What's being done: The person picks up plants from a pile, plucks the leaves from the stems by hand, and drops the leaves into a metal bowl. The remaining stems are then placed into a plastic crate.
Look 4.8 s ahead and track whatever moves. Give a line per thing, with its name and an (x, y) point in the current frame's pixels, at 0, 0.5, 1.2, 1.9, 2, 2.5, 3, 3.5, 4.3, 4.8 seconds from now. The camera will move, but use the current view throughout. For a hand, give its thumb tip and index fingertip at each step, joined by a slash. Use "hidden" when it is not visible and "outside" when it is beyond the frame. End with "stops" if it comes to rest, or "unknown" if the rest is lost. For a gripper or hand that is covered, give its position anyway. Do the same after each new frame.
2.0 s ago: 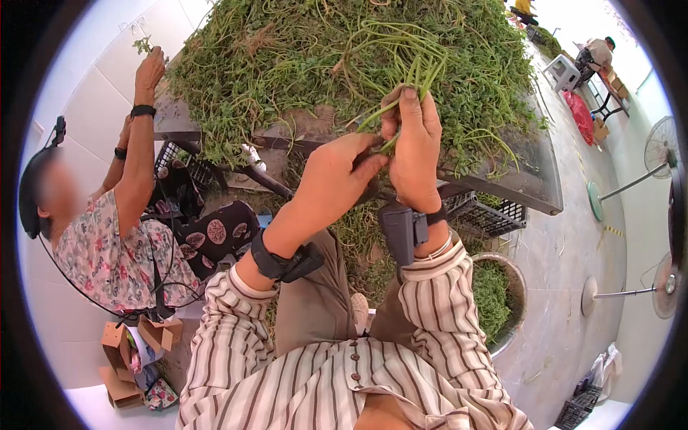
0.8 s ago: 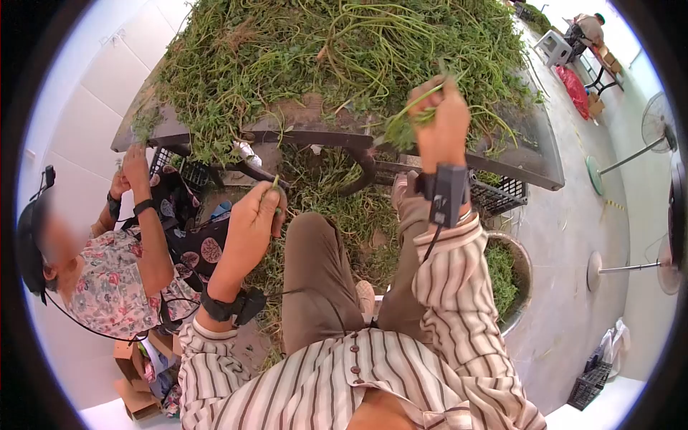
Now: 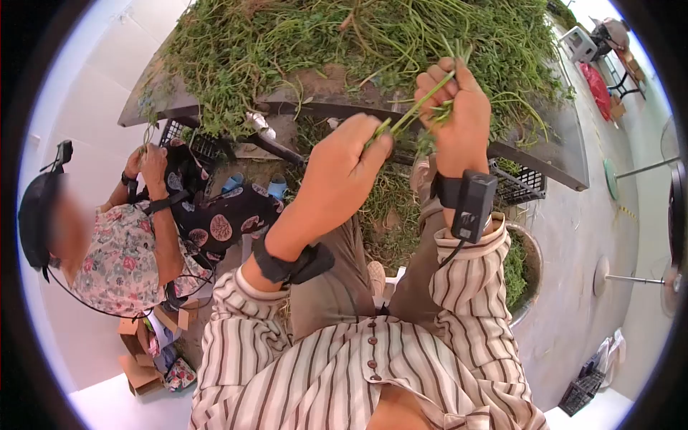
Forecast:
bunch of green plant stems: (432, 97) (451, 93) (457, 97) (422, 88) (419, 87) (408, 80) (414, 104) (475, 100) (537, 246) (541, 206)
handful of green leaves: hidden hidden hidden hidden hidden hidden hidden (302, 179) (316, 185) (333, 193)
left hand: (385, 140)/(376, 140) (343, 173)/(336, 183) (316, 200)/(313, 212) (374, 124)/(386, 122) (375, 117)/(386, 123) (397, 125)/(389, 118) (393, 137)/(400, 142) (315, 183)/(318, 193) (313, 162)/(323, 174) (327, 161)/(336, 167)
right hand: (460, 62)/(449, 73) (476, 71)/(463, 75) (486, 77)/(474, 80) (445, 71)/(434, 77) (437, 70)/(424, 77) (416, 71)/(404, 81) (428, 73)/(423, 87) (515, 72)/(516, 86) (546, 245)/(537, 245) (554, 213)/(542, 210)

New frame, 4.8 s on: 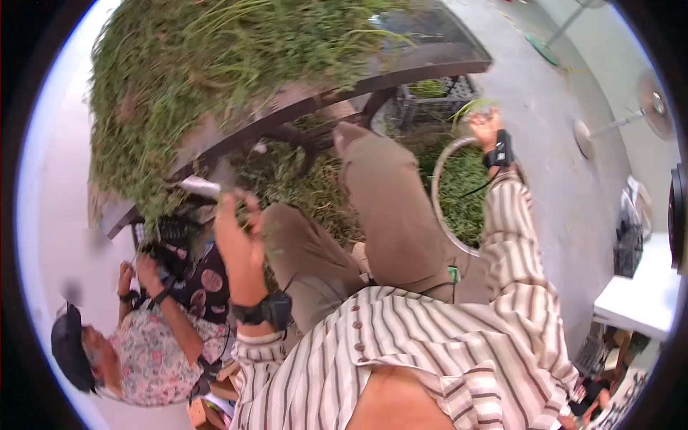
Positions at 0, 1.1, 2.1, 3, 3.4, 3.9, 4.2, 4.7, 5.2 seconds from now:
handful of green leaves: (245, 217) (554, 132) hidden hidden hidden hidden hidden hidden hidden
single leafy green sprig: hidden (370, 31) (370, 31) outside (250, 56) (219, 154) (233, 148) (242, 161) (237, 166)
left hand: (225, 196)/(235, 196) (540, 138)/(533, 75) (198, 127)/(208, 109) (209, 170)/(217, 157) (224, 161)/(222, 135) (225, 169)/(224, 160) (242, 156)/(257, 157) (245, 165)/(258, 168) (240, 169)/(251, 167)
right hand: (490, 106)/(477, 111) (460, 160)/(456, 157) (269, 41)/(261, 46) (437, 8)/(434, 11) (303, 69)/(300, 75) (243, 147)/(239, 158) (248, 139)/(244, 141) (266, 118)/(276, 134) (255, 144)/(255, 141)

